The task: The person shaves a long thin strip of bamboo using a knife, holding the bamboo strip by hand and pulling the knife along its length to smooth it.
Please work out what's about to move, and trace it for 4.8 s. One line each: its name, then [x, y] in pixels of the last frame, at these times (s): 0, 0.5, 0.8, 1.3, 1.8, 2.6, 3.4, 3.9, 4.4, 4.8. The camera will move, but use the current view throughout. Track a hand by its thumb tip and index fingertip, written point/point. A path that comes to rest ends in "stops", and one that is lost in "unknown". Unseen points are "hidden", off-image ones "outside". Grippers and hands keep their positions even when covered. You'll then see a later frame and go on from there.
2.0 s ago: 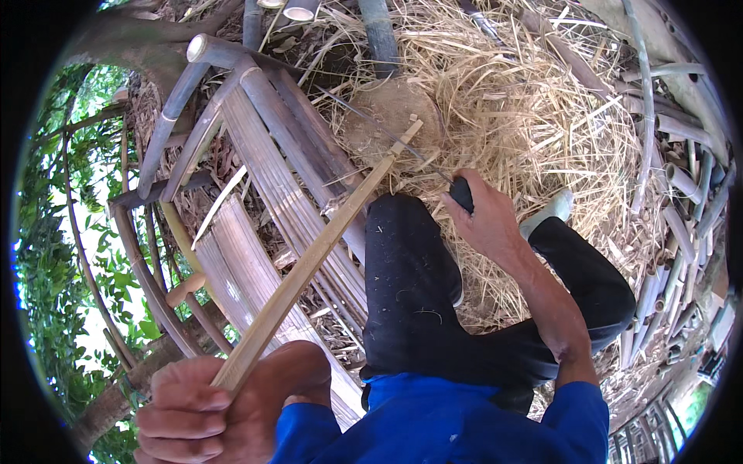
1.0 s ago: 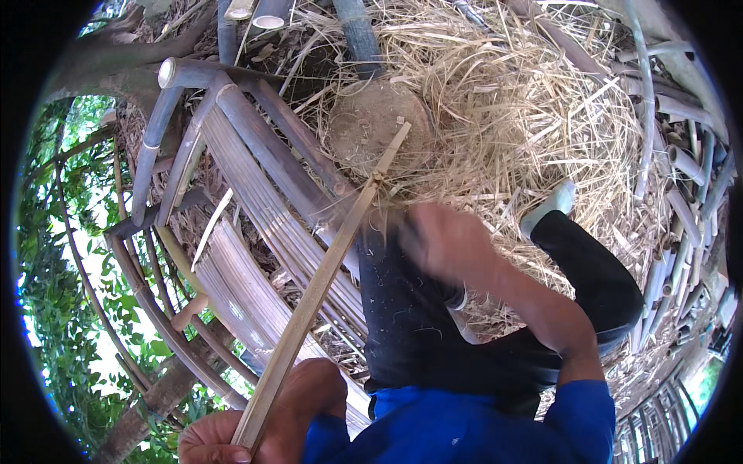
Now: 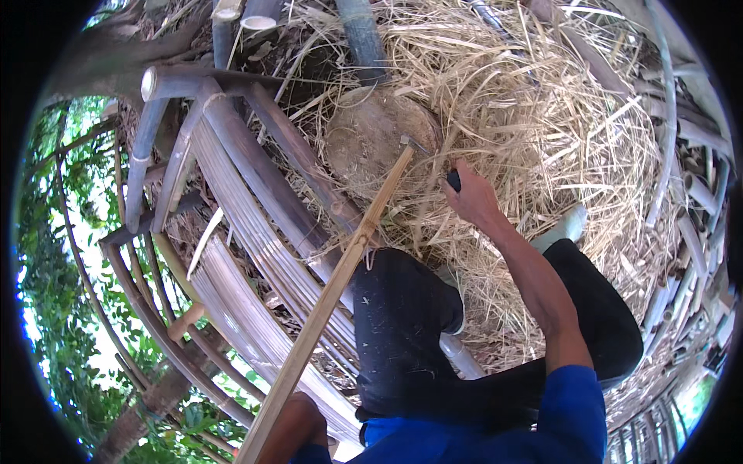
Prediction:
long knife with black handle: [423, 152] [414, 144] [402, 137] [402, 138] [398, 170] [350, 200] [402, 184] [304, 250] [457, 179] [373, 206]
long bamboo strip: [316, 322] [327, 315] [326, 313] [324, 314] [265, 326] [273, 337] [273, 341] [277, 350] [279, 330] [275, 325]
right hand: [446, 182]/[455, 169] [435, 170]/[449, 159] [425, 177]/[438, 163] [438, 178]/[450, 165] [421, 213]/[434, 198] [394, 246]/[401, 234] [421, 227]/[426, 218] [395, 269]/[404, 259] [454, 189]/[457, 180] [415, 234]/[420, 220]

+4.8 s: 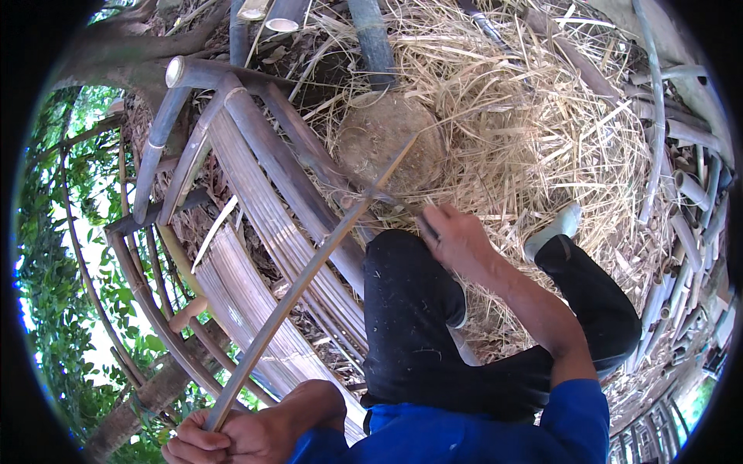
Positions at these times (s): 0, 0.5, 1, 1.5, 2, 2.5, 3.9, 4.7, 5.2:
long knife with black handle: [385, 197] [445, 151] [506, 111] [384, 180] [314, 242] [397, 211] [279, 265] [271, 252] [268, 245]
long bamboo strip: [293, 296] [200, 344] [253, 375] [229, 422] outside [248, 327] [307, 315] stops
thin narrow bamboo strip: hidden hidden [317, 343] [317, 343] [317, 343] [317, 343] [317, 343] [317, 343] [307, 322]
left hand: outside [172, 369]/[180, 361] [248, 373]/[246, 367] outside/[190, 462] outside [319, 382]/[323, 374] [349, 362]/[353, 358] [342, 350]/[347, 347] [334, 338]/[345, 339]
right hand: [424, 225]/[429, 211] [444, 175]/[456, 175] [460, 141]/[479, 138] [364, 224]/[387, 214] [336, 289]/[353, 273] [416, 268]/[434, 260] [299, 294]/[307, 281] [292, 282]/[297, 271] [285, 274]/[293, 265]

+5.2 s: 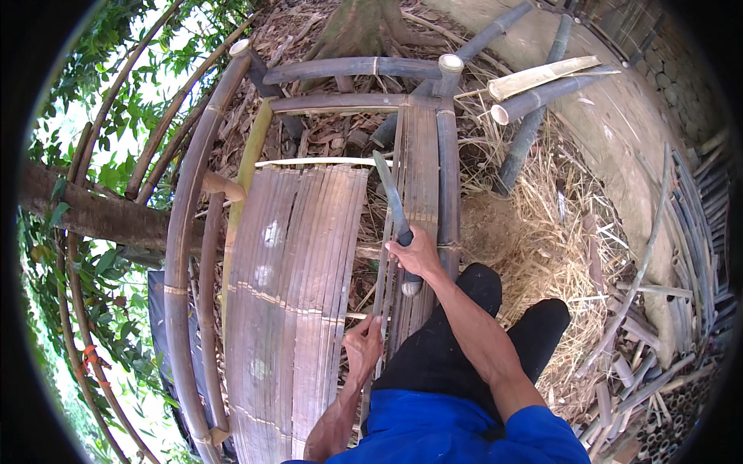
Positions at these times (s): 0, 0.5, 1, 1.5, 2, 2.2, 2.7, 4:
long knife with black handle: [397, 215] [449, 209] [448, 219] [509, 219] [536, 241] [540, 232] [503, 249] [502, 253]
thin narrow bamboo strip: [381, 290] [384, 289] [383, 287] [378, 262] [346, 246] [346, 275] [408, 269] [427, 257]
left hand: [378, 320]/[383, 327] [381, 313]/[381, 315] [382, 308]/[381, 313] [385, 236]/[373, 226] [340, 263]/[337, 248] [344, 306]/[336, 291] [376, 278]/[372, 275] [407, 252]/[399, 242]
right hand: [387, 244]/[397, 243] [439, 237]/[446, 236] [444, 248]/[452, 249] [496, 249]/[502, 250] [525, 263]/[529, 263] [527, 263]/[532, 262] [503, 282]/[509, 272] [494, 267]/[506, 264]

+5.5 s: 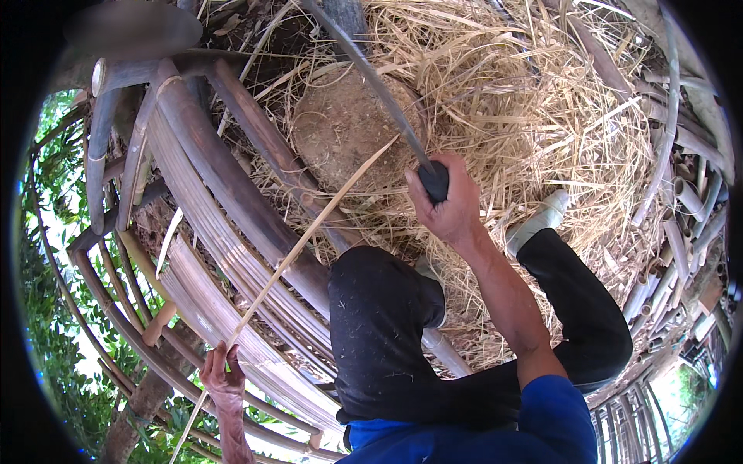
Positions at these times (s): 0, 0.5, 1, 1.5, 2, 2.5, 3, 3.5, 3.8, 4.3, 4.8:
long knife with black handle: [392, 110] [377, 159] [394, 159] [421, 116] [276, 276] [246, 302] [256, 282] [260, 279] [267, 289] [205, 284] [205, 324]
thin narrow bamboo strip: [269, 285] [288, 293] [289, 299] [216, 362] [242, 348] [247, 352] [263, 359] [263, 352] [267, 352] [258, 364] [258, 364]
long pale bamboo strip: [265, 355] [265, 355] [265, 355] [265, 355] [265, 355] [265, 355] [265, 355] [265, 355] [265, 355] [282, 344] [241, 404]
left hand: [232, 347]/[223, 340] [246, 360]/[246, 362] [250, 365]/[247, 358] [256, 375]/[250, 358] [299, 331]/[276, 324] [336, 367]/[345, 361] [328, 355]/[344, 354] [318, 337]/[320, 328] [322, 333]/[304, 323] [312, 349]/[299, 348] [256, 394]/[265, 380]
right hand: [409, 177]/[434, 160] [418, 191]/[431, 182] [438, 190]/[442, 176] [448, 168]/[461, 154] [282, 294]/[283, 268] [278, 314]/[274, 291] [268, 298]/[265, 276] [270, 295]/[268, 270] [277, 306]/[279, 284] [264, 329]/[275, 303] [238, 355]/[256, 332]

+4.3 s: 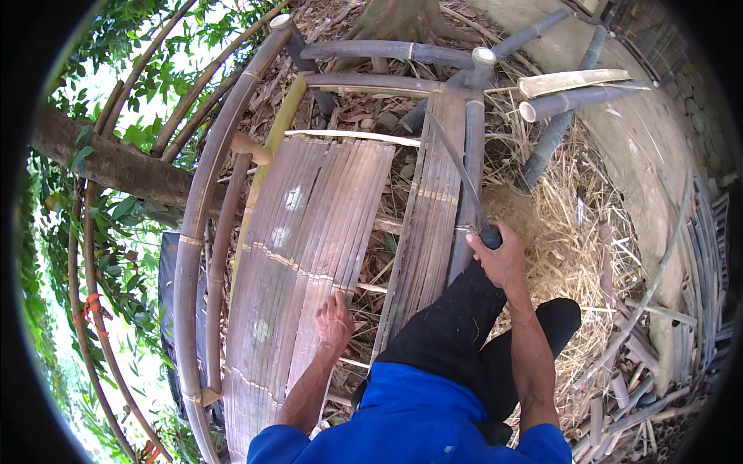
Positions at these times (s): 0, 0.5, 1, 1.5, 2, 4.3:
long knife with black handle: [468, 188] [483, 198] [544, 193] [618, 227] [606, 248] [528, 289]
long pale bamboo strip: [354, 278] [359, 265] [447, 252] [368, 276] [419, 212] [588, 356]
left hand: [347, 310]/[342, 298] [363, 275]/[371, 276] [455, 258]/[457, 245] [267, 303]/[304, 274] [181, 182]/[237, 177] unknown
right hand: [470, 236]/[482, 234] [478, 227]/[479, 231] [510, 214]/[510, 219] [596, 223]/[594, 228] [592, 257]/[590, 260] [518, 346]/[539, 340]

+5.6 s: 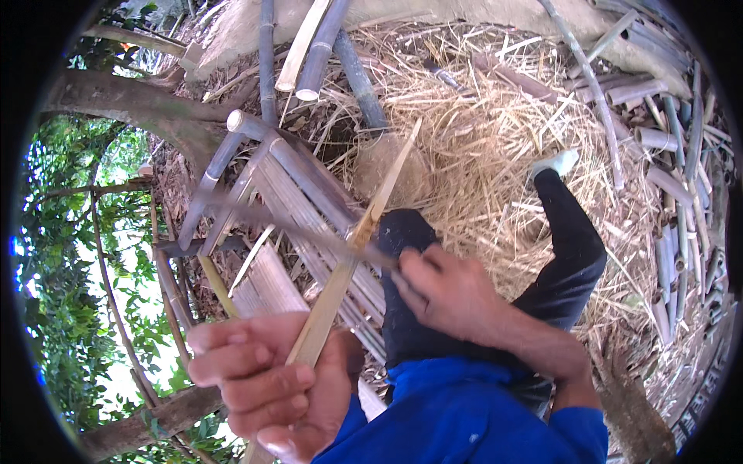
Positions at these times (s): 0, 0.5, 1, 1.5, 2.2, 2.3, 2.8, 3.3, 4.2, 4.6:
long knife with black handle: [325, 241] [404, 89] [459, 68] [403, 44] [431, 139] [404, 134] [320, 187] [370, 176] [390, 157] [395, 123]
long pale bamboo strip: [327, 304] [229, 39] outside outside [320, 142] [322, 149] [315, 172] [326, 164] [335, 177] [332, 163]
left hand: [265, 438]/[299, 398] outside/[348, 20] outside outside [115, 242]/[208, 218] [146, 242]/[227, 227] [182, 249]/[222, 276] [172, 237]/[231, 246] [165, 238]/[189, 233] [153, 222]/[178, 220]
right hand: [409, 282]/[407, 265] [457, 137]/[458, 109] [490, 113]/[491, 90] [485, 90]/[482, 67] [451, 173]/[455, 160] [438, 171]/[444, 155] [397, 206]/[406, 183] [405, 189]/[415, 174] [409, 169]/[418, 161] [421, 144]/[428, 139]

